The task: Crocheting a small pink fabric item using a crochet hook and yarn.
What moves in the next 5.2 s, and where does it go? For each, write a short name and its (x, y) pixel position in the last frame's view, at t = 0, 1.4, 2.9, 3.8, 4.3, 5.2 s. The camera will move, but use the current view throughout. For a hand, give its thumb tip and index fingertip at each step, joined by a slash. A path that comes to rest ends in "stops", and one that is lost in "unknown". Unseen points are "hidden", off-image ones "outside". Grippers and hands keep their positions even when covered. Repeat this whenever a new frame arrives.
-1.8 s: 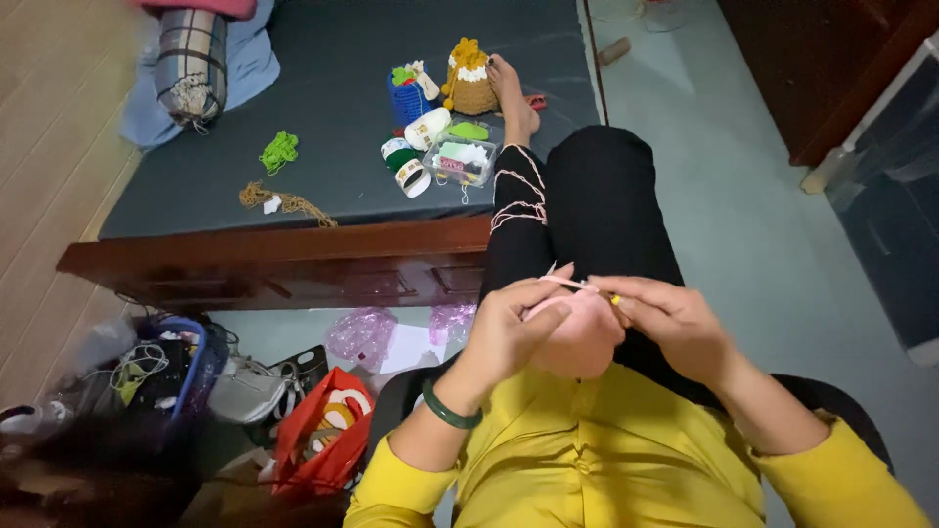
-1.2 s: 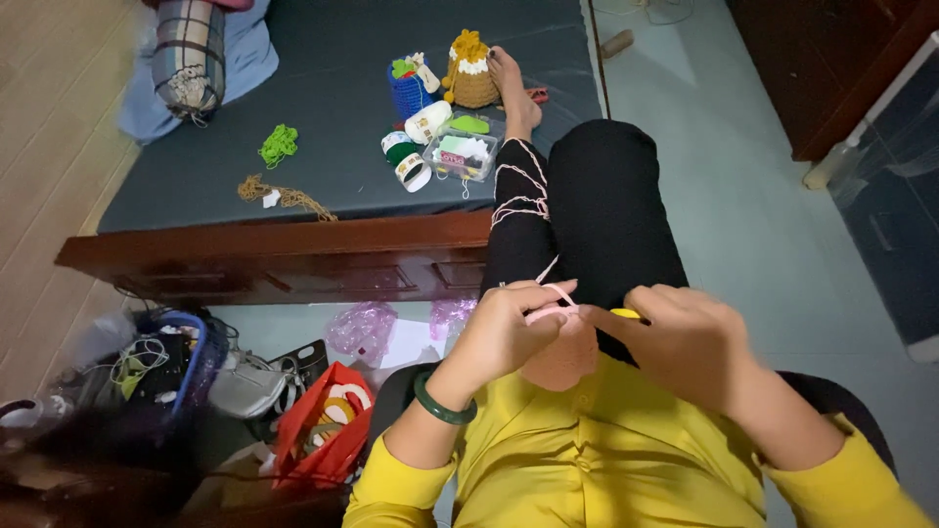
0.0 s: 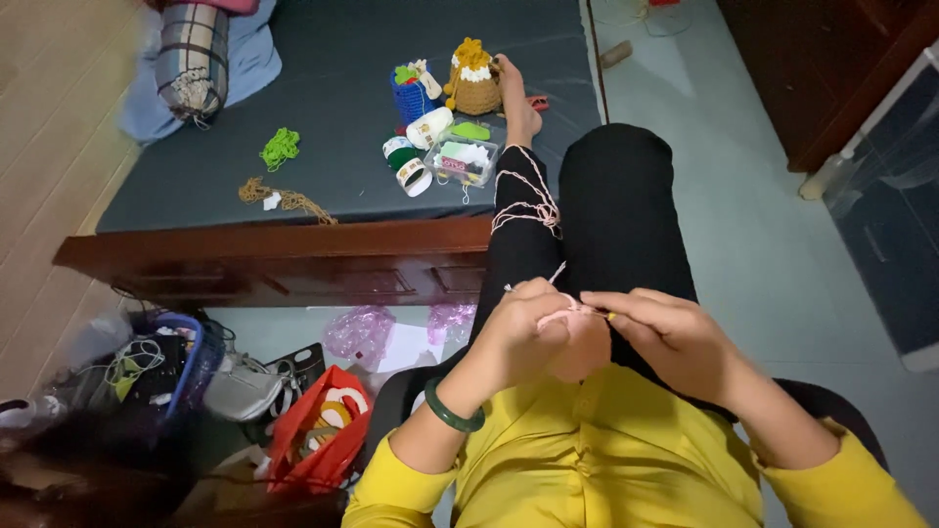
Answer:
pink crocheted piece: (578, 340) (582, 363) (558, 373) (585, 322) (571, 348) (575, 379)
pink yarn strand: (555, 277) (563, 282) (561, 297) (556, 286) (552, 284) (557, 300)
left hand: (566, 320)/(575, 316) (572, 337)/(584, 293) (567, 339)/(591, 323) (589, 311)/(586, 296) (572, 317)/(575, 279) (578, 354)/(568, 352)
right hand: (619, 312)/(588, 289) (622, 319)/(618, 288) (620, 327)/(589, 340) (616, 308)/(595, 288) (616, 309)/(612, 303) (626, 326)/(582, 306)

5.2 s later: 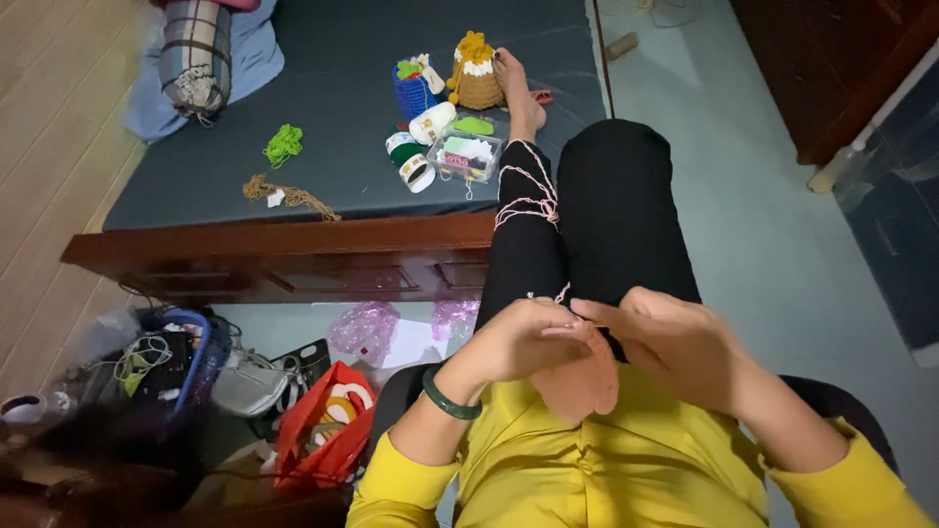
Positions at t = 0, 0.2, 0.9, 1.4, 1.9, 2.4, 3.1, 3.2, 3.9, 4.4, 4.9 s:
pink crocheted piece: (578, 375) (576, 367) (599, 354) (570, 359) (561, 366) (574, 373) (574, 364) (571, 366) (560, 385) (584, 359) (560, 316)
yellow crochet hook: hidden hidden (607, 310) (607, 303) (617, 321) (610, 324) (599, 304) (600, 306) (618, 332) (609, 305) (556, 260)
pink yarn strand: (560, 296) (559, 293) (563, 290) (553, 284) (555, 289) (559, 293) (549, 286) (550, 287) (560, 300) (566, 294) (527, 210)
left hand: (582, 350)/(572, 348) (585, 350)/(588, 340) (599, 311)/(602, 304) (569, 319)/(570, 271) (566, 335)/(588, 295) (585, 328)/(585, 325) (576, 319)/(580, 300) (576, 325)/(580, 315) (579, 349)/(591, 338) (586, 331)/(582, 312) (521, 274)/(535, 282)
right hand: (630, 322)/(585, 302) (630, 325)/(582, 308) (616, 312)/(594, 288) (624, 306)/(609, 302) (627, 320)/(599, 300) (617, 322)/(583, 304) (621, 307)/(603, 303) (625, 309)/(611, 307) (632, 326)/(600, 320) (613, 305)/(582, 294) (567, 249)/(549, 229)

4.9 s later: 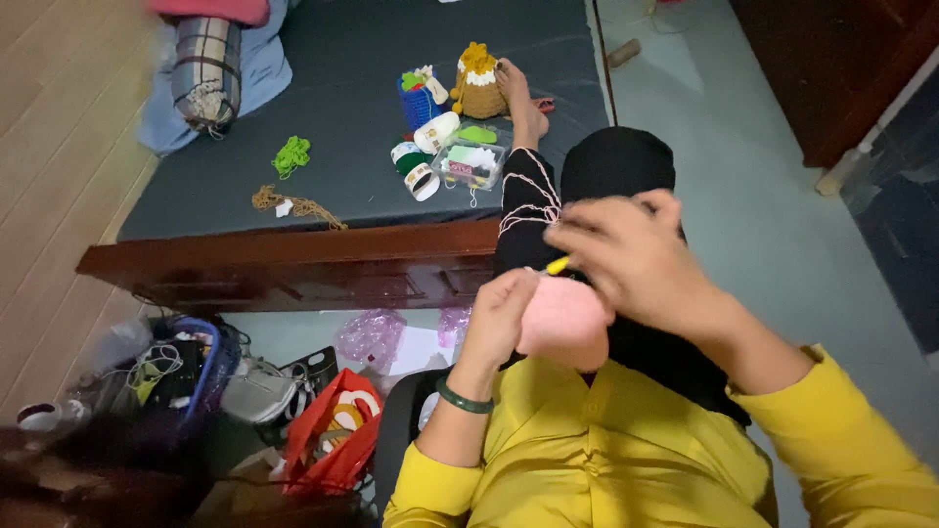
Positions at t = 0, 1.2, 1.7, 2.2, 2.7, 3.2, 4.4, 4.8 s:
pink crocheted piece: (563, 321) (598, 312) (577, 312) (369, 259) (479, 308) (585, 356) (593, 341) (577, 345)
yellow crochet hook: (558, 265) (566, 220) (567, 229) (343, 159) (495, 233) (646, 307) (652, 312) (618, 307)
pink yarn strand: (530, 217) (514, 216) (503, 223) (458, 244) (347, 307) (513, 274) (580, 257) (575, 270)
left hand: (525, 279)/(538, 287) (531, 265)/(556, 267) (528, 267)/(549, 269) (317, 232)/(321, 217) outside/(56, 258) (601, 300)/(602, 300) (593, 301)/(594, 244) (583, 308)/(591, 251)
right hand: (569, 255)/(551, 235) (614, 285)/(603, 273) (598, 308)/(619, 325) (650, 277)/(670, 233) (661, 276)/(688, 221) (643, 314)/(641, 265) (650, 300)/(635, 274) (656, 320)/(615, 297)

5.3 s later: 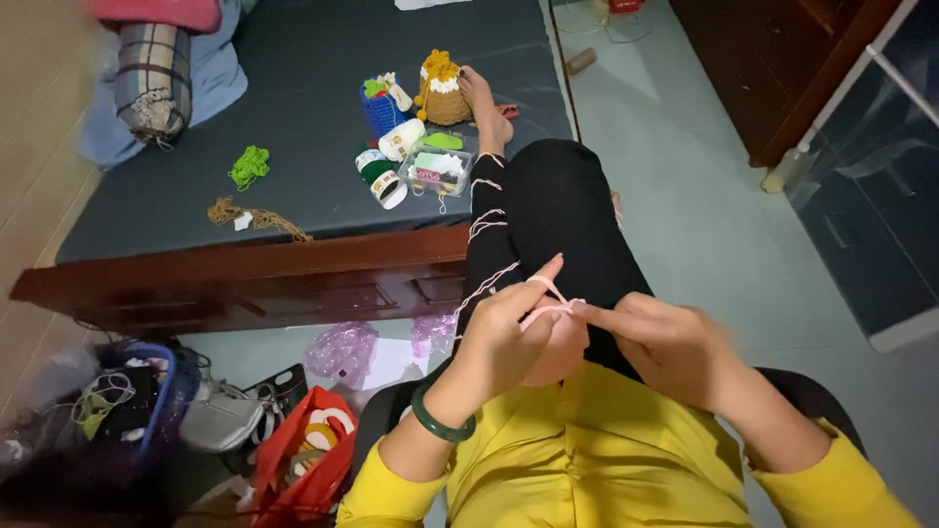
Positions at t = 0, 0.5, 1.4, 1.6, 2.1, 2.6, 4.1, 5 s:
pink crocheted piece: (556, 343) (573, 348) (562, 387) (577, 371) (558, 388) (580, 340) (585, 370) (544, 386)
yellow crochet hook: (595, 313) (601, 314) (603, 337) (600, 328) (600, 322) (599, 316) (602, 320) (616, 335)
pink yarn strand: (544, 280) (540, 277) (554, 301) (554, 304) (546, 297) (554, 299) (562, 297) (550, 302)
left hand: (559, 312)/(567, 269) (583, 314)/(550, 247) (585, 338)/(572, 338) (588, 321)/(596, 313) (561, 333)/(575, 325) (587, 307)/(586, 282) (592, 326)/(584, 328) (565, 338)/(578, 319)
right hand: (623, 321)/(580, 306) (609, 317)/(595, 298) (610, 336)/(581, 308) (606, 321)/(575, 291) (623, 322)/(575, 322) (603, 313)/(576, 296) (610, 319)/(590, 302) (624, 332)/(595, 318)

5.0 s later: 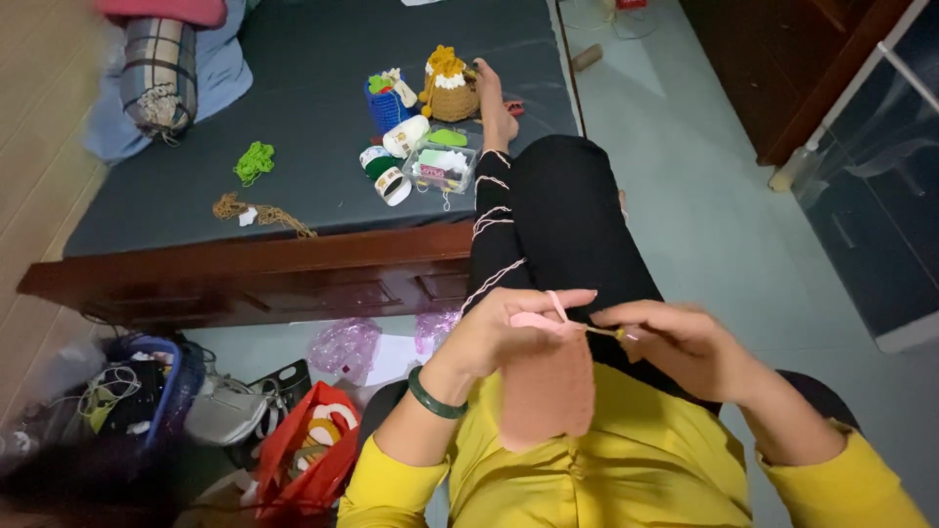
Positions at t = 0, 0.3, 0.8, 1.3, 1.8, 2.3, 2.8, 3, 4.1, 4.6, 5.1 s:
pink crocheted piece: (547, 384) (557, 388) (583, 385) (552, 379) (534, 399) (537, 393) (529, 396) (531, 397) (545, 397) (568, 367) (553, 369)
yellow crochet hook: (621, 334) (607, 339) (599, 327) (590, 315) (588, 343) (584, 334) (583, 341) (594, 347) (587, 330) (602, 326) (586, 316)
left hand: (569, 336)/(583, 318) (575, 338)/(578, 337) (584, 325)/(581, 321) (575, 331)/(573, 330) (553, 355)/(562, 353) (562, 341)/(564, 345) (557, 342)/(583, 318) (556, 351)/(585, 326) (560, 334)/(576, 317) (574, 333)/(578, 334) (560, 329)/(563, 320)
right hand: (629, 331)/(599, 317) (618, 334)/(581, 321) (612, 324)/(597, 308) (638, 319)/(606, 308) (620, 340)/(595, 332) (611, 335)/(590, 329) (620, 338)/(591, 336) (627, 339)/(600, 335) (622, 332)/(592, 324) (609, 324)/(583, 312) (628, 322)/(588, 310)

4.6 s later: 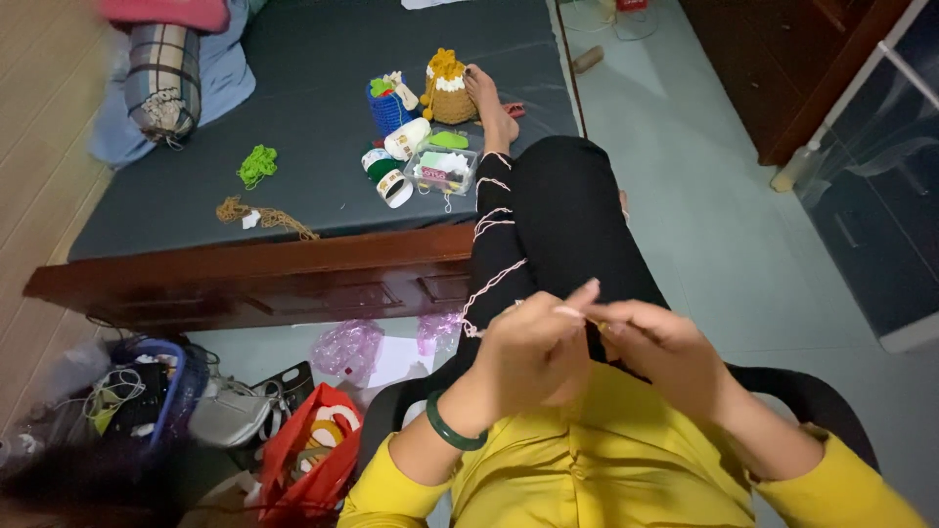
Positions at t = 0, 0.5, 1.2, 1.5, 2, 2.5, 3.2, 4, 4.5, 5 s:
pink crocheted piece: (569, 367) (555, 369) (581, 332) (578, 365) (562, 370) (562, 374) (567, 384) (572, 368) (585, 377) (586, 382)
yellow crochet hook: (603, 326) (586, 316) (611, 316) (613, 314) (614, 322) (615, 331) (608, 346) (625, 334) (614, 326) (614, 332)
pink yarn strand: (565, 309) (550, 289) (556, 292) (547, 276) (541, 279) (556, 291) (544, 298) (557, 291) (561, 286) (554, 281)
left hand: (575, 332)/(579, 334) (562, 329)/(564, 320) (590, 309)/(585, 303) (587, 322)/(560, 240) (563, 327)/(555, 243) (574, 337)/(587, 304) (568, 305)/(565, 332) (555, 357)/(579, 283) (590, 342)/(589, 280) (589, 349)/(582, 272)
right hand: (611, 324)/(584, 312) (629, 322)/(589, 309) (610, 313)/(587, 297) (622, 317)/(610, 298) (644, 321)/(594, 305) (622, 328)/(584, 315) (616, 341)/(580, 335) (635, 342)/(597, 321) (630, 327)/(612, 300) (630, 336)/(613, 304)

